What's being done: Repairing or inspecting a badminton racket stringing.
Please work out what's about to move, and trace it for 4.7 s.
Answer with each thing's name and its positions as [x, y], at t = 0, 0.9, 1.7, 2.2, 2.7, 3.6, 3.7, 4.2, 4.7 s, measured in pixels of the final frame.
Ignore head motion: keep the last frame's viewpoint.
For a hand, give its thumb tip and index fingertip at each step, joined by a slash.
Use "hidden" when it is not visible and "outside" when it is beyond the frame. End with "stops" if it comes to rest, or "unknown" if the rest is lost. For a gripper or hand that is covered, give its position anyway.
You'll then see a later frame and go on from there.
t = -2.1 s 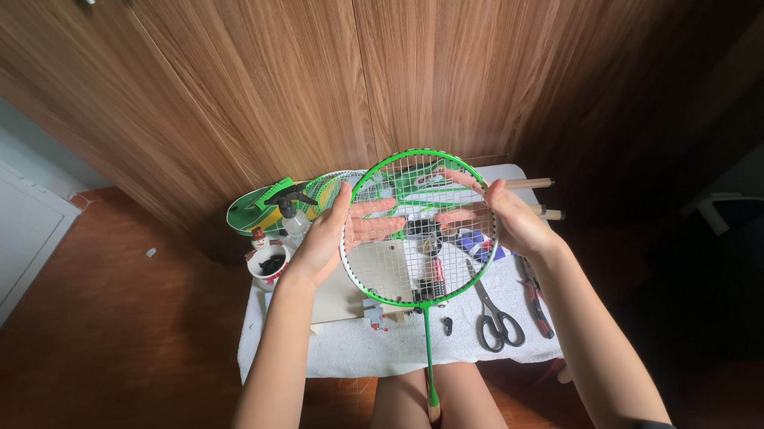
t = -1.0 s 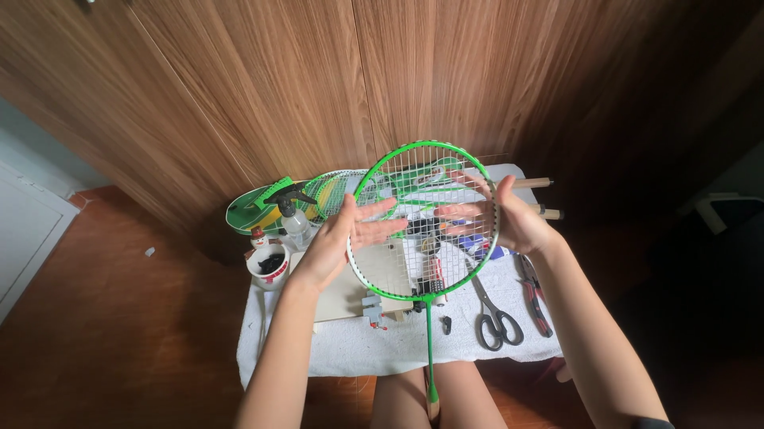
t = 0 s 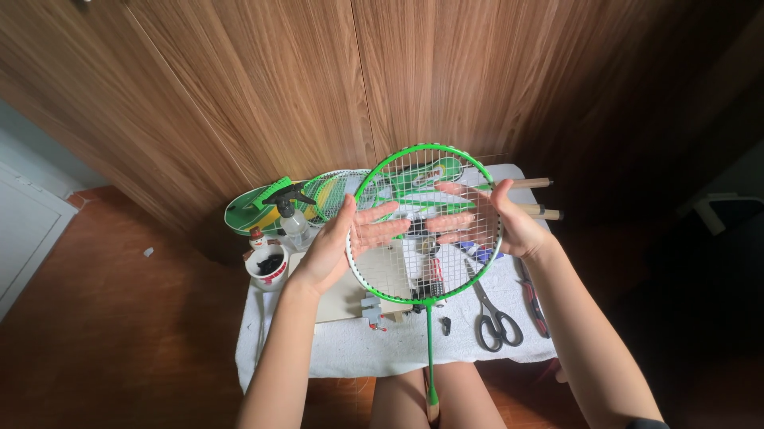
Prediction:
right hand: [509, 179]/[439, 189] [498, 183]/[446, 179] [497, 190]/[462, 175] [508, 177]/[446, 177] [507, 181]/[434, 188] [503, 184]/[433, 190] [502, 184]/[432, 189] [499, 200]/[445, 191] [492, 192]/[448, 179]

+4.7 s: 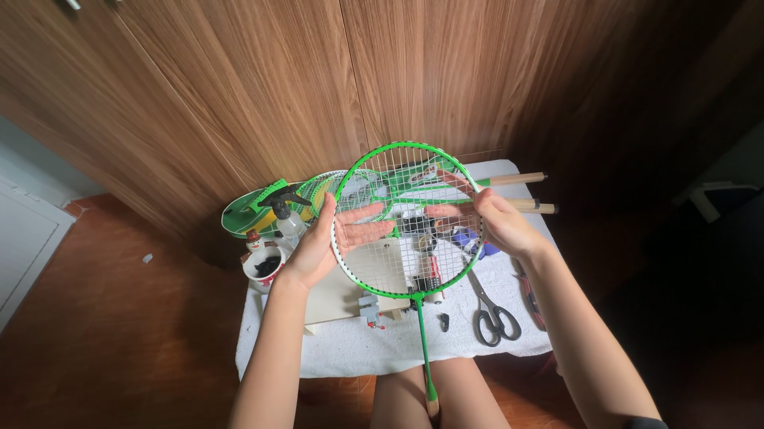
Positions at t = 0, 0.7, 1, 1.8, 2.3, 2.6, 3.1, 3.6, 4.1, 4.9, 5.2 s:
right hand: [485, 189]/[442, 177] [487, 189]/[450, 173] [489, 189]/[442, 178] [495, 183]/[429, 190] [495, 182]/[429, 190] [496, 182]/[427, 191] [495, 187]/[432, 191] [496, 185]/[437, 183] [486, 194]/[453, 183] [492, 183]/[422, 198] [492, 183]/[421, 199]

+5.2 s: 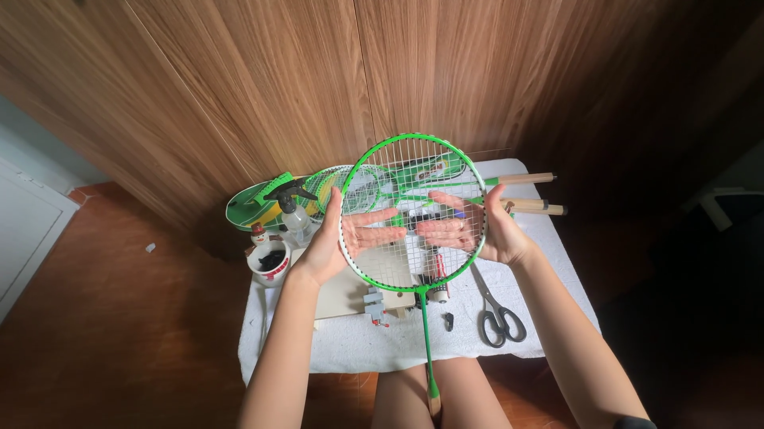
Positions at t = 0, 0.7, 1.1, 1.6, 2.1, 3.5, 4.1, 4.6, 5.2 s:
left hand: [332, 188]/[396, 214] [331, 192]/[388, 212] [333, 191]/[389, 214] [342, 189]/[399, 213] [345, 188]/[405, 208] [346, 196]/[384, 210] [344, 197]/[383, 211] stops
right hand: [501, 182]/[428, 197] [499, 185]/[434, 195] [497, 188]/[443, 189] [502, 191]/[453, 186] [516, 187]/[438, 187] [509, 183]/[439, 190] stops

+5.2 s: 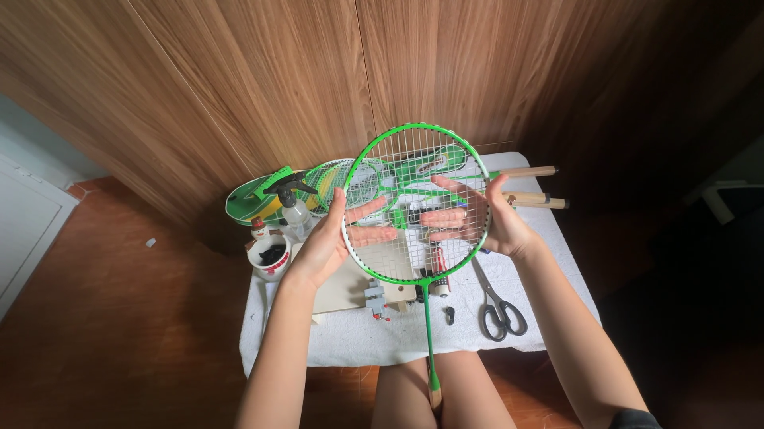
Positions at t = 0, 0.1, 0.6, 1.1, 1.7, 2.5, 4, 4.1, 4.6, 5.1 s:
left hand: [336, 190]/[386, 204] [334, 189]/[381, 202] [332, 189]/[390, 203] [330, 187]/[394, 205] [332, 187]/[395, 210] [329, 186]/[392, 209] [339, 203]/[397, 216] [338, 202]/[395, 215] [331, 204]/[390, 217] [333, 207]/[389, 219]
right hand: [503, 173]/[433, 182] [503, 173]/[433, 181] [504, 171]/[427, 185] [505, 177]/[424, 190] [506, 177]/[434, 184] [498, 188]/[451, 181] [505, 187]/[437, 192] [504, 188]/[435, 192] [497, 192]/[434, 191] [482, 199]/[450, 188]

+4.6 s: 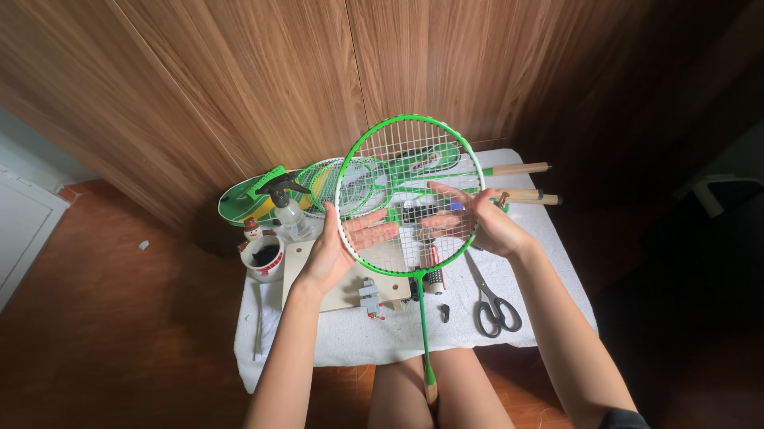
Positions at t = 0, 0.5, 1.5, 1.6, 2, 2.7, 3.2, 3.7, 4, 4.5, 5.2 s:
right hand: [492, 189]/[430, 188] [478, 197]/[446, 185] [478, 206]/[428, 194] [478, 205]/[428, 195] [485, 205]/[430, 194] [464, 210]/[436, 189] [473, 215]/[447, 187] [490, 215]/[431, 197] [488, 212]/[427, 198] [490, 204]/[423, 201] [491, 204]/[426, 202]

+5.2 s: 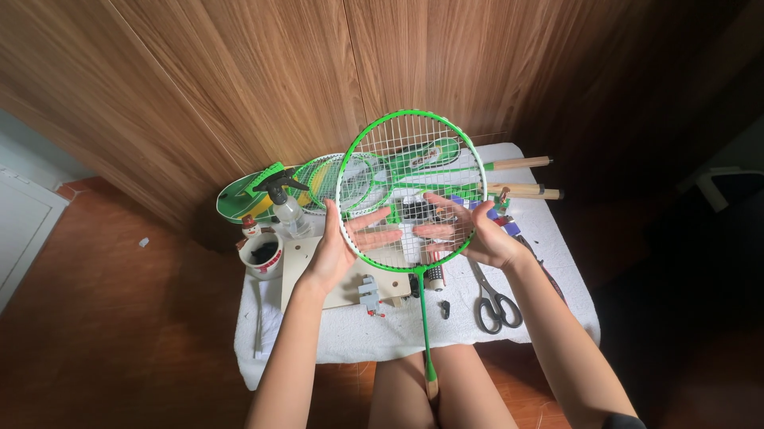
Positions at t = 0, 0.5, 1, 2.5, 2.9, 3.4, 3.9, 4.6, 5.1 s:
left hand: [330, 200]/[393, 212] [328, 200]/[394, 217] [328, 199]/[393, 219] [331, 199]/[394, 218] [326, 200]/[387, 213] [322, 201]/[366, 200] [321, 202]/[384, 214] [332, 207]/[395, 224] [332, 208]/[393, 224]
right hand: [493, 199]/[427, 197] [493, 198]/[427, 198] [480, 202]/[436, 194] [479, 194]/[427, 198] [472, 200]/[428, 200] [464, 203]/[435, 193] [472, 213]/[440, 197] [463, 212]/[424, 205] [462, 211]/[423, 205]

